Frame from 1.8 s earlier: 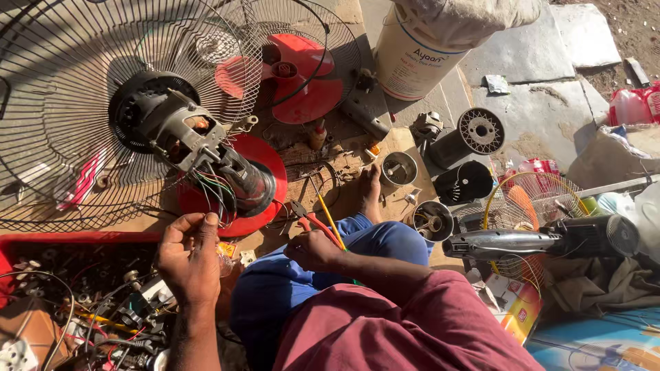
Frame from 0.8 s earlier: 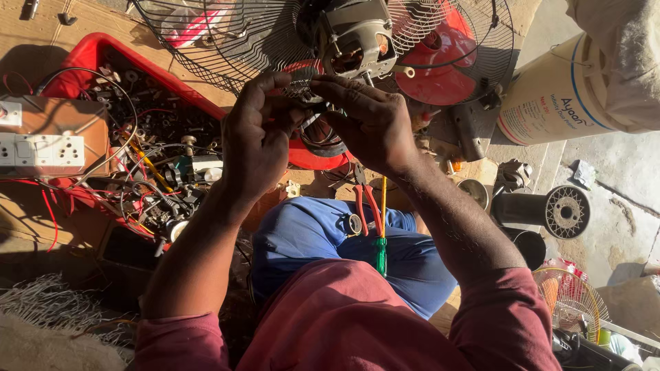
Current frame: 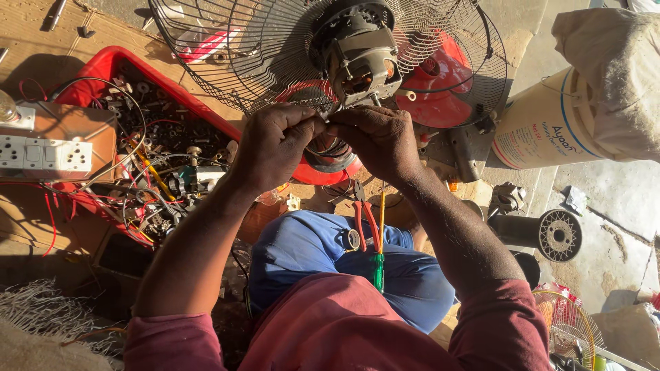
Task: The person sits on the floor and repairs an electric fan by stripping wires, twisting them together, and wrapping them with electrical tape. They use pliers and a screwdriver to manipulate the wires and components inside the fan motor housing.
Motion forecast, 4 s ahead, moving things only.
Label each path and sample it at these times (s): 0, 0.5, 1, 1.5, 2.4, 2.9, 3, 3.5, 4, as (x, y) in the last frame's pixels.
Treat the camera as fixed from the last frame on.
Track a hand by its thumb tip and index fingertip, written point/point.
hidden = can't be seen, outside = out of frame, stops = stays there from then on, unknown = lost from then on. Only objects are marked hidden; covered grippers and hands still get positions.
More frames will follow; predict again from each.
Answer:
wooden socket board with bulb: (54, 144) (54, 144) (54, 144) (54, 144) (85, 159) (88, 149) (84, 150) (88, 149) (151, 155)
left hand: (315, 123)/(325, 127) (306, 131)/(313, 121) (302, 137)/(320, 136) (298, 156)/(295, 157) (97, 164)/(105, 168) (105, 163)/(84, 155) (92, 147)/(96, 155) (49, 172)/(60, 178) (229, 242)/(229, 254)
right hand: (334, 130)/(331, 117) (336, 135)/(329, 125) (331, 138)/(327, 123) (327, 160)/(330, 150) (416, 223)/(413, 220) (404, 244)/(404, 239) (401, 245)/(402, 240) (413, 240)/(409, 239) (425, 226)/(422, 221)

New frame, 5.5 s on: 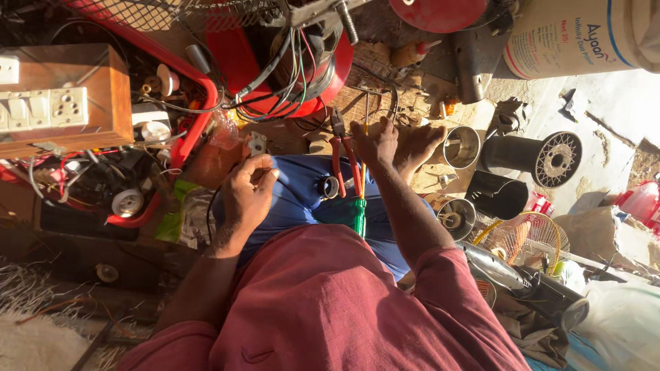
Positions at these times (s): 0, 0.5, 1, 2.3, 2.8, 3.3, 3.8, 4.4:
black power cord with plug: hidden hidden hidden (353, 144) (322, 137) (313, 104) (307, 121) (311, 113)
left hand: (277, 171)/(271, 160) (243, 112)/(240, 103) (256, 166)/(243, 160) (73, 117)/(65, 128) (14, 100)/(69, 122) outside/(46, 116) (48, 95)/(23, 91) (74, 39)/(59, 42)
right hand: (346, 114)/(377, 105) (344, 141)/(361, 125) (380, 121)/(380, 112) (581, 125)/(583, 116) (594, 120)/(597, 117) (560, 145)/(565, 145) (530, 172)/(537, 174) (507, 177)/(511, 173)

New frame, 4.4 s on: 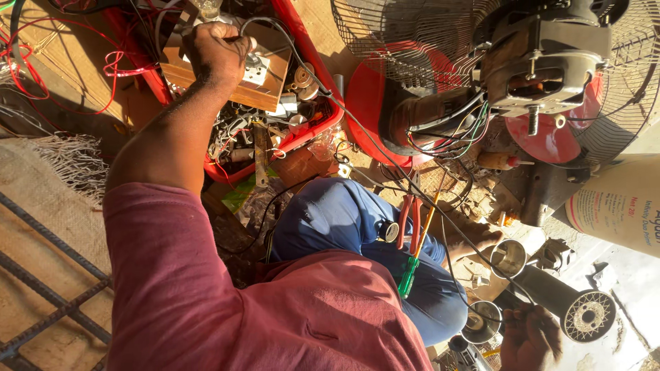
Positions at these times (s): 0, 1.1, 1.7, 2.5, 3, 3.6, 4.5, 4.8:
table fan with red base and wire guard: (521, 67) (521, 67) (521, 67) (510, 77) (518, 66) (556, 68) (530, 70) (527, 57)
black power cord with plug: (392, 165) (402, 173) (382, 171) (404, 229) (411, 231) (401, 209) stops
left hand: (256, 28)/(246, 25) (244, 41)/(236, 31) (237, 45)/(233, 33) (388, 112)/(401, 93) (372, 99)/(374, 58) (335, 103)/(310, 70) outside outside
right hand: (535, 310)/(541, 308) (519, 308)/(524, 303) (487, 298)/(489, 287) (456, 288)/(463, 282) (457, 285)/(465, 278) (452, 282)/(460, 275) (449, 276)/(459, 269) (449, 274)/(459, 269)

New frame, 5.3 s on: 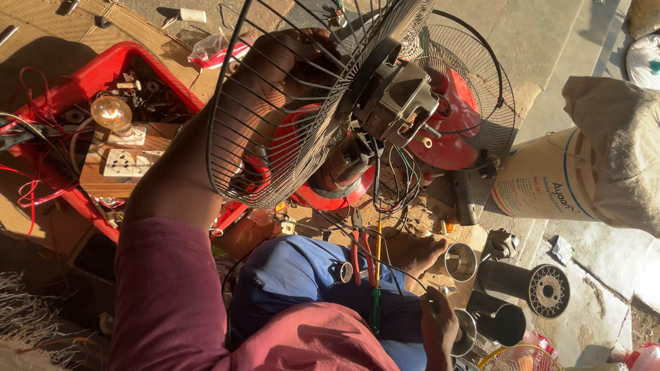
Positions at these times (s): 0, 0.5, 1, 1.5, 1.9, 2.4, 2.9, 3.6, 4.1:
table fan with red base and wire guard: (382, 103) (379, 104) (380, 104) (380, 102) (379, 102) (380, 103) (382, 104) (400, 102) (400, 102)
black power cord with plug: (364, 249) (362, 249) (362, 249) (364, 248) (363, 249) (363, 249) (364, 250) (354, 234) (347, 231)
left hand: (321, 50)/(332, 42) (326, 46)/(333, 36) (328, 44)/(331, 35) (328, 16)/(328, 46) (323, 40)/(327, 39) (323, 48)/(328, 45) (331, 52)/(333, 48) (239, 64)/(229, 66) (190, 154)/(177, 147)

